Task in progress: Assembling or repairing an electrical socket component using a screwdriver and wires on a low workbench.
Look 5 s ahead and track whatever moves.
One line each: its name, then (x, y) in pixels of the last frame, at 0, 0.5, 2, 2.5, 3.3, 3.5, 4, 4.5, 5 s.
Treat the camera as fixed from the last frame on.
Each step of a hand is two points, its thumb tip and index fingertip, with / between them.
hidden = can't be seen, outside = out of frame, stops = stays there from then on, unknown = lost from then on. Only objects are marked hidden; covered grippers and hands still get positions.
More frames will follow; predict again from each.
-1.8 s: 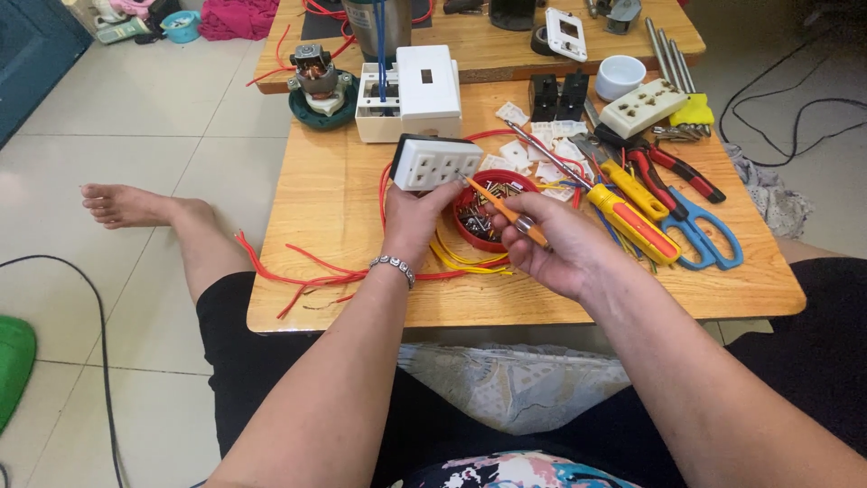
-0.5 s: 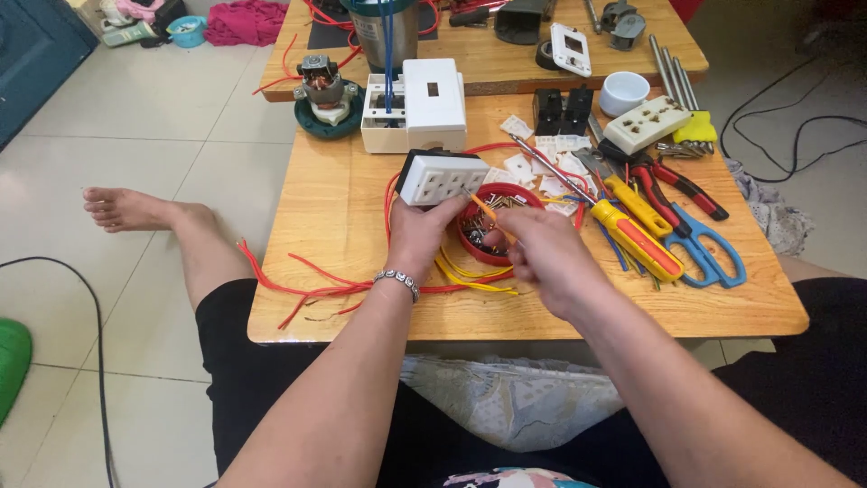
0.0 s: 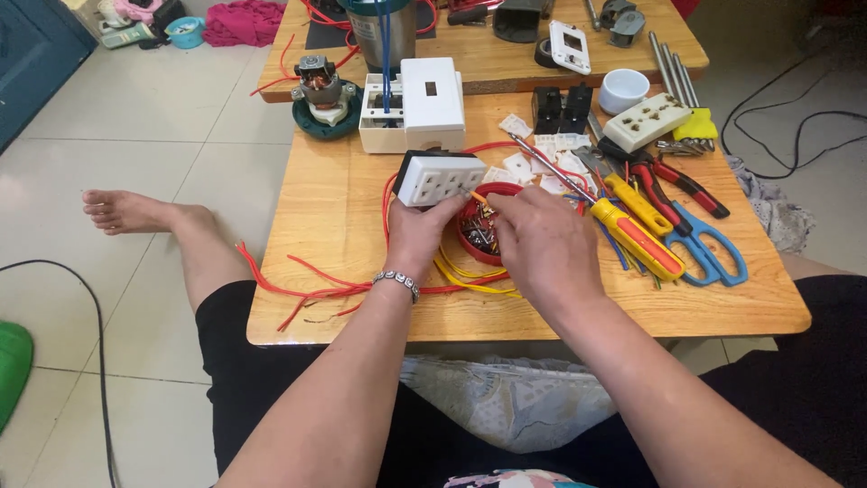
white power socket with black base and red wires: (440, 179) (439, 178) (439, 173) (458, 159) (456, 164) (457, 165) (462, 169) (444, 171) (446, 181)
small orange screwdriver: (481, 201) (483, 213) (503, 240) (514, 200) (509, 202) (501, 192) (529, 240) (546, 239) (562, 237)
left hand: (474, 200)/(446, 176) (470, 202)/(443, 175) (468, 198)/(443, 174) (492, 187)/(462, 159) (494, 193)/(460, 163) (495, 194)/(462, 165) (494, 195)/(469, 168) (479, 190)/(448, 169) (480, 205)/(446, 179)
right hand: (503, 221)/(486, 204) (482, 230)/(489, 215) (487, 222)/(485, 205) (511, 214)/(500, 182) (516, 224)/(503, 191) (523, 221)/(501, 187) (513, 222)/(514, 211) (552, 214)/(542, 194) (572, 216)/(568, 194)

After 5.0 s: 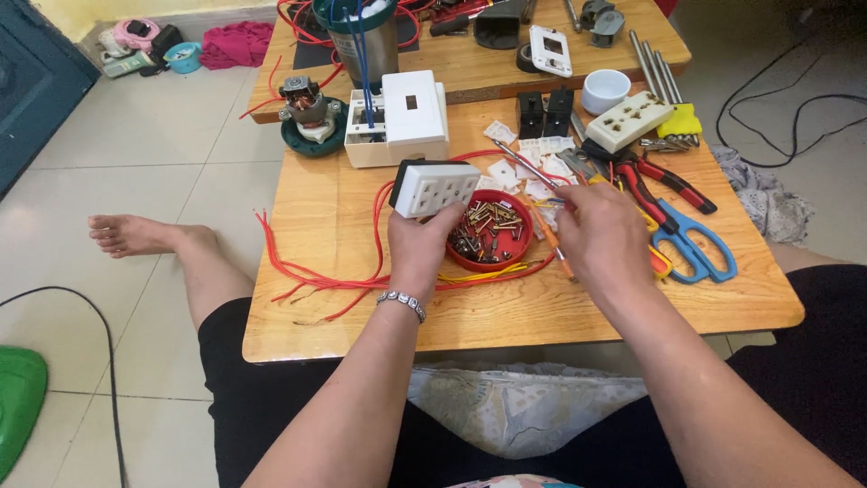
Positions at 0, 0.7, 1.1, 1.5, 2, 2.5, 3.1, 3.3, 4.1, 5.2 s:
white power socket with black base and red wires: (435, 188) (433, 194) (408, 184) (388, 188) stops
small orange screwdriver: (549, 236) (549, 236) (549, 236) (553, 227) (559, 218) (551, 215) (546, 212) (549, 213) (539, 218) (526, 176)
large yellow and red screwdriver: (576, 202) (590, 215) (587, 215) (598, 214) stops
small white plastic piece: hidden hidden hidden hidden (494, 180) (494, 180) (494, 174) (490, 163) (485, 195) (481, 199)
left hand: (466, 211)/(434, 186) (467, 212)/(433, 190) (442, 192)/(420, 189) (401, 182)/(397, 202) (456, 179)/(449, 162) (495, 173)/(483, 162) (495, 184)/(485, 176) (497, 172)/(487, 166) (484, 198)/(484, 199) (472, 198)/(475, 197)
right hand: (560, 217)/(555, 195) (589, 232)/(593, 204) (585, 234)/(593, 207) (528, 208)/(527, 189) (533, 255)/(531, 231) (547, 241)/(547, 199) (550, 242)/(548, 205) (548, 242)/(548, 206) (539, 234)/(536, 202) (519, 186)/(516, 189)

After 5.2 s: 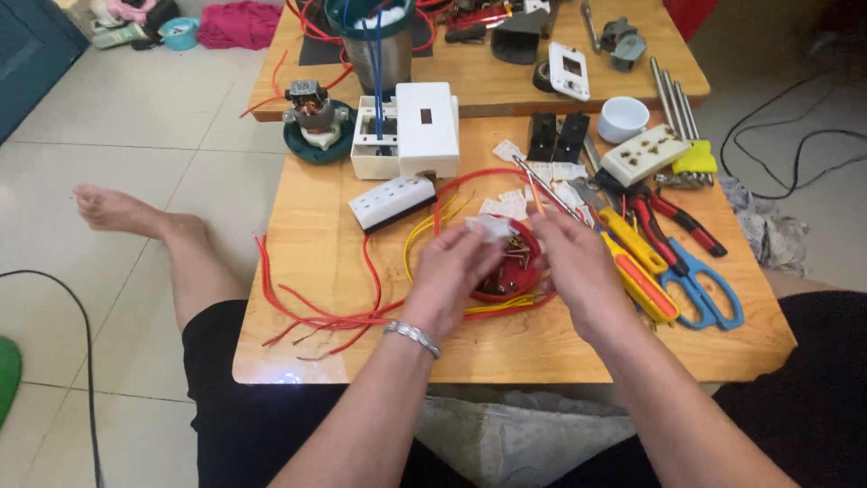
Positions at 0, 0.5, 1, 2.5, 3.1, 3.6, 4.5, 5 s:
small orange screwdriver: (539, 210) (495, 260) (498, 257) (513, 265) (533, 293) (566, 286) (574, 298) (576, 274)
small white plastic piece: (489, 226) (475, 227) (478, 228) (493, 240) (498, 243) (455, 232) (493, 220) (496, 217)
left hand: (480, 227)/(481, 222) (461, 222)/(462, 221) (479, 233)/(472, 224) (492, 250)/(495, 234) (493, 255)/(500, 239) (449, 234)/(444, 229) (488, 228)/(478, 217) (485, 218)/(477, 203)
right hand: (531, 220)/(526, 220) (501, 278)/(488, 250) (510, 275)/(495, 251) (531, 281)/(509, 247) (524, 273)/(516, 248) (554, 265)/(544, 240) (547, 260)/(539, 257) (551, 256)/(553, 260)

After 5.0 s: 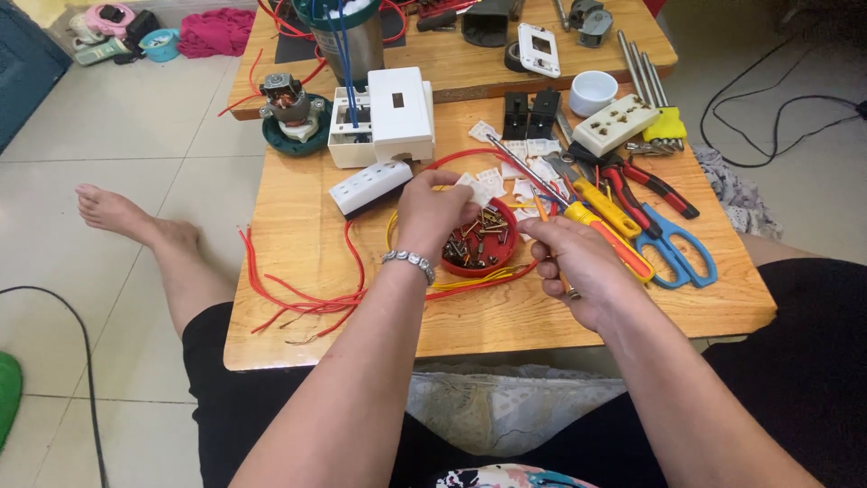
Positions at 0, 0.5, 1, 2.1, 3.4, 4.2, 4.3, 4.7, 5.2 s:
white power socket with black base and red wires: (371, 187) (371, 187) (372, 185) (364, 170) (437, 181) (445, 184) (445, 183) (441, 173) (439, 174)
small orange screwdriver: (550, 239) (549, 235) (537, 223) (538, 242) stops
large yellow and red screwdriver: (584, 220) (584, 220) (584, 220) (577, 224) (544, 309) (530, 314) (530, 314) (532, 302) (529, 306)
left hand: (464, 194)/(457, 181) (397, 189)/(397, 162) (370, 198)/(334, 177) (366, 190)/(334, 139) (421, 192)/(419, 176) (422, 191)/(406, 168) (422, 190)/(407, 166) (424, 182)/(414, 159) (423, 182)/(415, 168)
right hand: (526, 223)/(529, 228) (526, 225)/(529, 232) (543, 240)/(547, 219) (580, 244)/(590, 219) (547, 339)/(541, 309) (535, 329)/(519, 319) (537, 329)/(513, 322) (564, 288)/(504, 298) (540, 288)/(499, 302)

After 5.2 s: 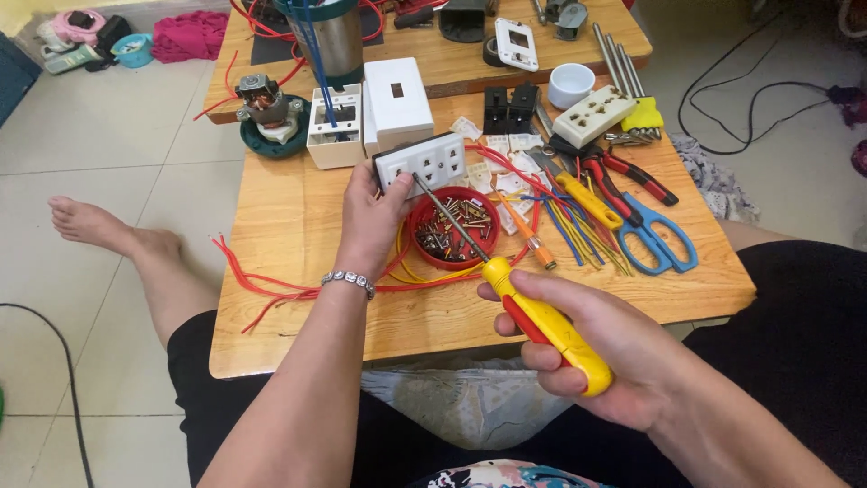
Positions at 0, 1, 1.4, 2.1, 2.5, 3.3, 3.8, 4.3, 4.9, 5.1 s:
white power socket with black base and red wires: (420, 165) (418, 172) (415, 169) (422, 172) (419, 171) (422, 171) (423, 172) (449, 180) (441, 169) (439, 170)
large yellow and red screwdriver: (513, 291) (541, 273) (540, 261) (539, 267) (536, 275) (534, 275) (546, 269) (574, 292) (543, 320) (509, 243)
left hand: (406, 176)/(398, 163) (408, 184)/(393, 172) (406, 183)/(388, 173) (412, 186)/(396, 173) (410, 180)/(391, 167) (414, 182)/(396, 167) (417, 185)/(398, 169) (435, 195)/(418, 172) (433, 181)/(412, 160) (433, 181)/(410, 160)
right hand: (524, 274)/(486, 291) (547, 304)/(533, 237) (550, 295)/(554, 239) (557, 303)/(552, 246) (538, 302)/(538, 257) (541, 313)/(530, 256) (560, 300)/(548, 243) (532, 245)/(494, 257) (491, 272)/(504, 287) (512, 258)/(529, 269)

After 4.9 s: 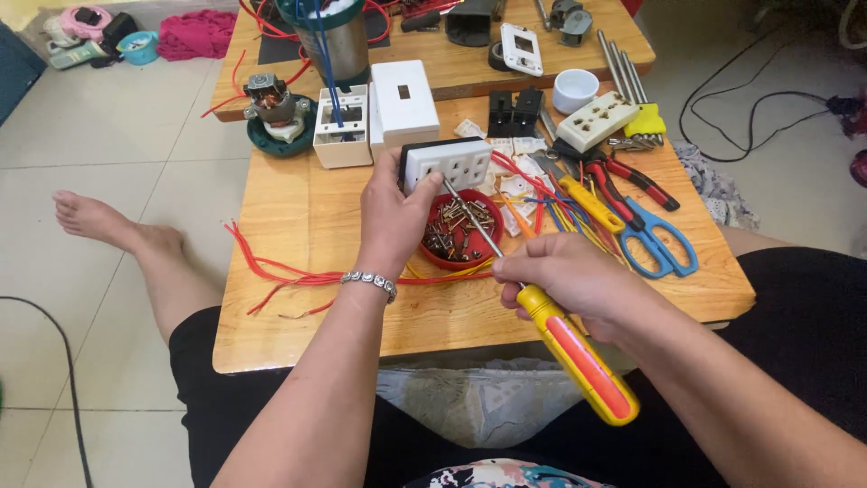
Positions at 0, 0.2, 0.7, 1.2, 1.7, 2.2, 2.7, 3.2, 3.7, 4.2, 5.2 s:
white power socket with black base and red wires: (446, 165) (443, 167) (443, 159) (448, 158) (445, 157) (444, 161) (421, 174) (423, 173) (432, 172) (438, 175) (439, 177)
small orange screwdriver: (520, 221) (520, 221) (520, 221) (520, 221) (520, 221) (520, 221) (520, 221) (519, 217) (468, 222) (433, 223) (437, 213)
large yellow and red screwdriver: (546, 316) (514, 240) (552, 305) (560, 307) (557, 289) (482, 207) (518, 148) (575, 217) stops
left hand: (438, 177)/(417, 156) (437, 177)/(414, 156) (437, 174)/(415, 153) (439, 175)/(417, 154) (439, 174)/(419, 152) (440, 179)/(417, 158) (415, 183)/(393, 178) (416, 191)/(380, 164) (423, 189)/(389, 149) (427, 194)/(404, 141) (428, 199)/(411, 151)
right hand: (494, 268)/(507, 283) (515, 255)/(531, 267) (494, 234)/(482, 254) (489, 226)/(478, 241) (492, 218)/(488, 232) (487, 229)/(490, 222) (523, 158)/(527, 154) (516, 247)/(526, 226) (491, 229)/(476, 240) (474, 227)/(464, 241) (474, 226)/(476, 237)

